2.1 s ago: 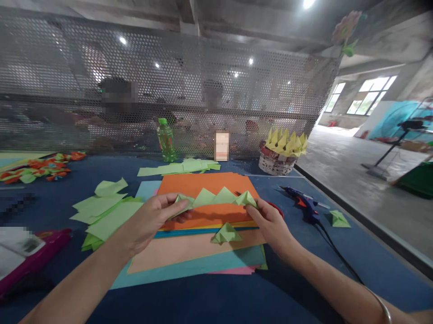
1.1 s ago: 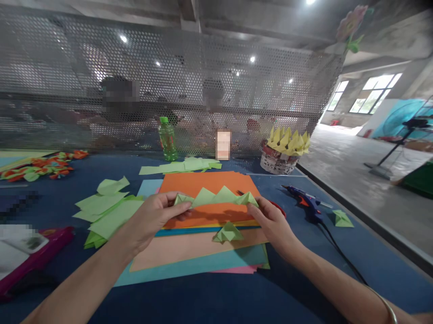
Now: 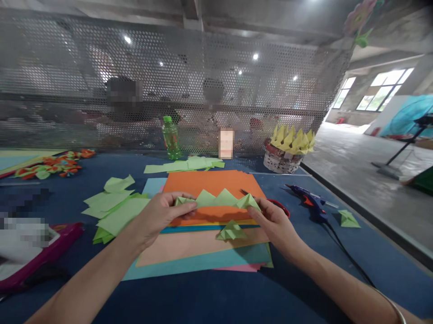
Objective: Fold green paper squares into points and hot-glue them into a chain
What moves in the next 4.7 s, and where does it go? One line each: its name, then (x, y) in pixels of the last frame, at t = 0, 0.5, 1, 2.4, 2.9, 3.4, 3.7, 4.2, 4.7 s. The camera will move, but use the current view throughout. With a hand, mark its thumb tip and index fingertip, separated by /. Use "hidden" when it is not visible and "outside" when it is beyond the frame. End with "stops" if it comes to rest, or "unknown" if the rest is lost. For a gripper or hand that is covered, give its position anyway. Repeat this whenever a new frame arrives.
chain of green folded paper points: (216, 201) (218, 202) (217, 202) (219, 207) (219, 206) (217, 208) (209, 215) (215, 230) (198, 212)
left hand: (200, 203)/(196, 205) (203, 206)/(197, 205) (200, 205)/(196, 203) (191, 204)/(197, 202) (196, 207)/(201, 203) (198, 207)/(200, 199) (208, 217)/(212, 202) (219, 233)/(227, 219) (207, 214)/(213, 207)
right hand: (248, 207)/(245, 210) (248, 208)/(247, 212) (247, 209)/(246, 211) (248, 217)/(248, 211) (246, 214)/(244, 221) (245, 216)/(239, 220) (243, 220)/(234, 217) (241, 227)/(226, 223) (237, 220)/(235, 214)

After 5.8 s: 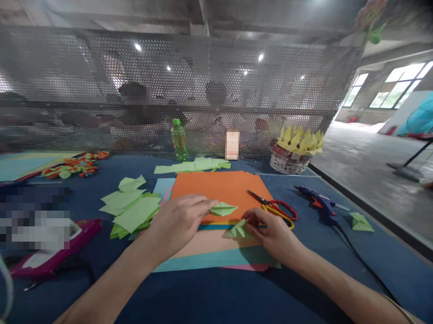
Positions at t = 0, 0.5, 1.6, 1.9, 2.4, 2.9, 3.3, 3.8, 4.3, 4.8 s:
chain of green folded paper points: (214, 209) (210, 207) (194, 230) (195, 229) (197, 224) (198, 224) (199, 223) (199, 217) (200, 216) (202, 210)
green folded paper point: (237, 229) (240, 227) (239, 220) (240, 221) (240, 221) (240, 221) (240, 221) (241, 221) (239, 222) (232, 224)
left hand: (204, 208)/(218, 202) (210, 211)/(217, 202) (216, 204)/(216, 227) (215, 201)/(219, 218) (213, 196)/(219, 204) (213, 197)/(219, 204) (210, 194)/(217, 201) (204, 195)/(213, 194) (205, 193)/(210, 192) (198, 184)/(199, 183)
right hand: (247, 225)/(244, 223) (248, 224)/(245, 218) (251, 224)/(247, 209) (250, 225)/(246, 210) (249, 224)/(245, 210) (249, 224)/(245, 210) (250, 224)/(246, 210) (249, 224)/(246, 210) (249, 226)/(244, 211) (243, 229)/(237, 224)

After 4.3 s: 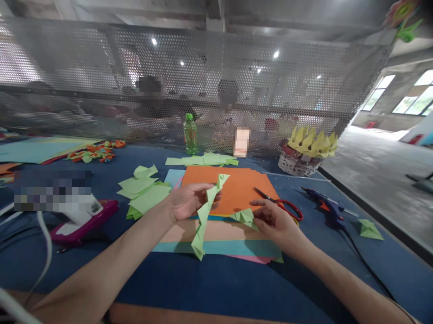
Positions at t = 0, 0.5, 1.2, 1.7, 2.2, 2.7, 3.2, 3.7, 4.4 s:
chain of green folded paper points: (207, 206) (210, 201) (222, 190) (228, 188) (219, 200) (215, 206) (205, 205) (218, 200) (217, 192)
left hand: (214, 186)/(218, 185) (207, 176)/(208, 175) (203, 172)/(206, 173) (188, 168)/(205, 170) (206, 175)/(207, 175) (227, 216)/(231, 214) (223, 209)/(221, 217) (215, 203)/(224, 202) (237, 225)/(244, 229)
right hand: (254, 220)/(249, 207) (248, 222)/(242, 217) (247, 214)/(246, 218) (255, 206)/(258, 211) (253, 209)/(252, 213) (244, 212)/(240, 208) (247, 221)/(247, 227) (301, 192)/(297, 195) (331, 198)/(332, 205)

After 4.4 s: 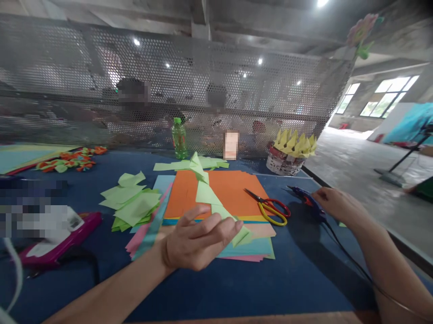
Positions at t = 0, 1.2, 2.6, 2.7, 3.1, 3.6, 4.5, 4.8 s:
chain of green folded paper points: (208, 196) (208, 205) (211, 203) (211, 203) (211, 203) (210, 202) stops
dark blue hot glue gun: (308, 200) hidden (262, 199) (262, 200) (261, 201) (262, 200) (320, 196) (314, 201)
left hand: (230, 227)/(237, 230) (221, 209)/(218, 207) (218, 206)/(218, 200) (221, 207)/(218, 200) (218, 204)/(218, 203) (214, 204)/(215, 200) (212, 202)/(212, 197) (213, 204)/(213, 202)

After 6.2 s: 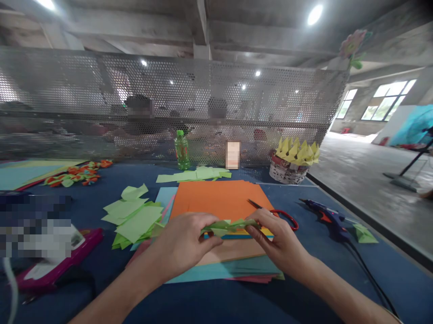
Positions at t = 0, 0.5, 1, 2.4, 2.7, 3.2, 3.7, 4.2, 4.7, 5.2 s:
chain of green folded paper points: (208, 229) (212, 228) (211, 230) (213, 239) (213, 239) (214, 242) (215, 246) (216, 244) (210, 231) (211, 233)
green folded paper point: (242, 223) (239, 227) (238, 230) (244, 238) (244, 237) (245, 240) (243, 244) (242, 245) (235, 232) (237, 233)
left hand: (221, 236)/(223, 230) (223, 236)/(226, 232) (224, 234)/(225, 237) (226, 237)/(228, 246) (227, 235)/(222, 252) (228, 243)/(227, 248) (230, 243)/(228, 254) (228, 246)/(223, 256) (222, 233)/(219, 243) (223, 235)/(218, 246)
right hand: (249, 226)/(246, 231) (248, 228)/(245, 232) (246, 230)/(241, 233) (236, 245)/(241, 250) (236, 244)/(241, 253) (239, 247)/(251, 257) (233, 251)/(241, 255) (233, 254)/(244, 260) (243, 224)/(237, 240) (232, 244)/(240, 252)

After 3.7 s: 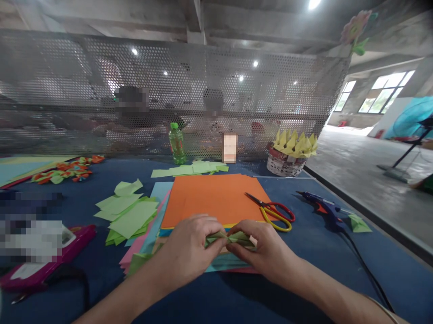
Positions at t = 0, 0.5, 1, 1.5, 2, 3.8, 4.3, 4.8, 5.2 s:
chain of green folded paper points: (210, 240) (211, 238) (204, 226) (205, 227) (208, 228) (191, 185) (198, 184) (193, 188) (193, 188)
green folded paper point: (239, 238) (239, 238) (231, 226) (233, 226) (235, 227) (219, 176) (221, 181) stops
left hand: (226, 237)/(224, 247) (224, 240)/(220, 250) (218, 227)/(215, 237) (219, 229)/(214, 240) (221, 231)/(212, 243) (192, 181)/(190, 179) (195, 181)/(193, 179) (231, 206)/(227, 208) (241, 218)/(235, 224)
right hand: (230, 244)/(238, 248) (230, 247)/(241, 253) (239, 217)/(233, 233) (229, 238)/(237, 245) (233, 239)/(241, 247) (249, 211)/(245, 208) (262, 193)/(247, 203) (257, 198)/(242, 205) (251, 209)/(235, 213)

